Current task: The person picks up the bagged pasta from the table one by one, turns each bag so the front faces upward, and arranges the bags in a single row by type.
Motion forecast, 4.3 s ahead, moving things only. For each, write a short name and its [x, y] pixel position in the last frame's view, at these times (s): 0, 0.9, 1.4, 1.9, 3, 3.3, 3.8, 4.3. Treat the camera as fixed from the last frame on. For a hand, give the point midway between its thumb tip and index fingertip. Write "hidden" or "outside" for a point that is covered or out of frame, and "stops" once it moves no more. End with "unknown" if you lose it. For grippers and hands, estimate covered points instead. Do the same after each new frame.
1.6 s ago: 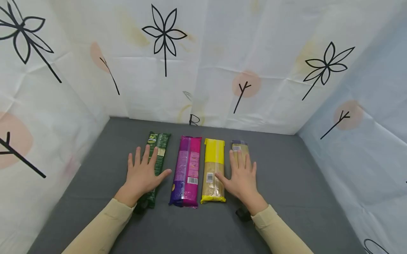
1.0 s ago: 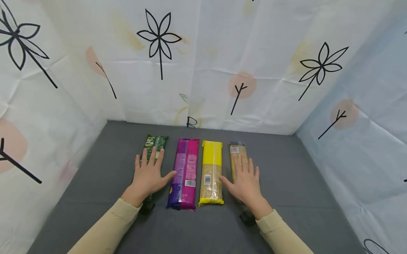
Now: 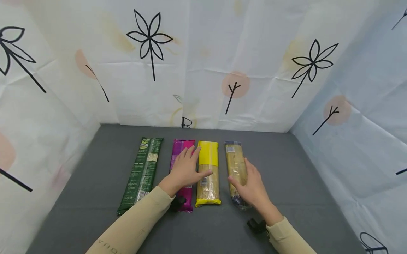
clear and navy spaghetti bag: [237, 172] [237, 172] [237, 171] [238, 171] [234, 173] [232, 169] [231, 165] [226, 165]
left hand: [205, 159] [231, 155] [236, 161] [235, 163] [232, 160] [232, 160] [229, 155] [222, 151]
right hand: [237, 168] [242, 176] [242, 178] [239, 181] [235, 179] [236, 180] [231, 178] [234, 174]

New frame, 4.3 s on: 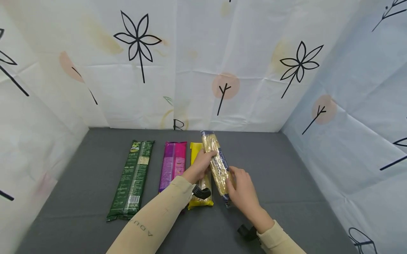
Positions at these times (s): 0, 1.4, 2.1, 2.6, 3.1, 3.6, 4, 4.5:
clear and navy spaghetti bag: [218, 167] [235, 162] [244, 158] stops
left hand: [214, 152] [230, 168] [243, 173] [235, 170] [209, 159] [198, 154] stops
right hand: [226, 175] [244, 167] [251, 160] [246, 158] [224, 162] [210, 172] [204, 175] [204, 175]

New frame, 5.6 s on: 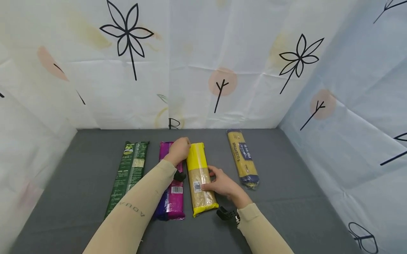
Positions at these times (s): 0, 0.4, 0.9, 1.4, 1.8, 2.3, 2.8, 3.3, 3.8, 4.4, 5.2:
yellow spaghetti bag: [200, 178] [200, 179] [199, 177] [200, 174] [202, 169] [203, 163] [198, 163] [196, 167] [196, 169] [197, 172] [216, 158]
left hand: [189, 146] [186, 146] [183, 143] [182, 140] [183, 140] [185, 140] [184, 141] [181, 144] [180, 143] [183, 142] [214, 166]
right hand: [203, 177] [203, 179] [202, 177] [203, 172] [206, 167] [207, 165] [200, 170] [195, 174] [198, 175] [202, 178] [222, 157]

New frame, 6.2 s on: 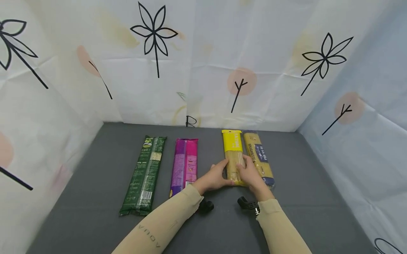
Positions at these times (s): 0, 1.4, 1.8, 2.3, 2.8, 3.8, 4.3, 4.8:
left hand: [231, 171] [226, 171] [208, 159] [190, 153] [185, 141] [187, 143] [183, 137] [179, 132]
right hand: [240, 159] [238, 158] [223, 156] [205, 163] [190, 171] [189, 174] [187, 177] [191, 178]

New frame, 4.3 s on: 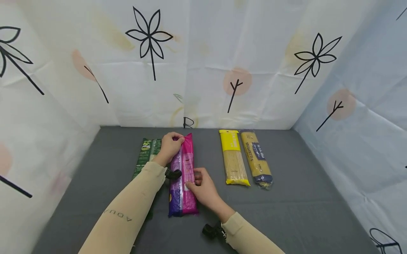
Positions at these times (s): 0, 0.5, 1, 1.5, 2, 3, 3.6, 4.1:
pink and purple spaghetti bag: [182, 174] [184, 171] [196, 165] [198, 165] [201, 159] [198, 154] [196, 154] [194, 159]
left hand: [182, 138] [178, 133] [179, 130] [181, 128] [179, 126] [174, 138] stops
right hand: [188, 177] [192, 178] [205, 170] [204, 170] [208, 164] [203, 165] stops

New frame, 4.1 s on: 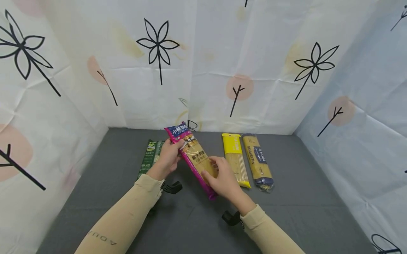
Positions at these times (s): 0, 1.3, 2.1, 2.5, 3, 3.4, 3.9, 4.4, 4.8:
pink and purple spaghetti bag: [196, 159] [204, 159] stops
left hand: [179, 138] [197, 155] [199, 158] [198, 165] [198, 165] [199, 165] [198, 166] [197, 164] [177, 152]
right hand: [203, 166] [208, 168] [212, 166] [212, 165] [212, 166] [212, 166] [212, 166] [213, 166] [197, 162]

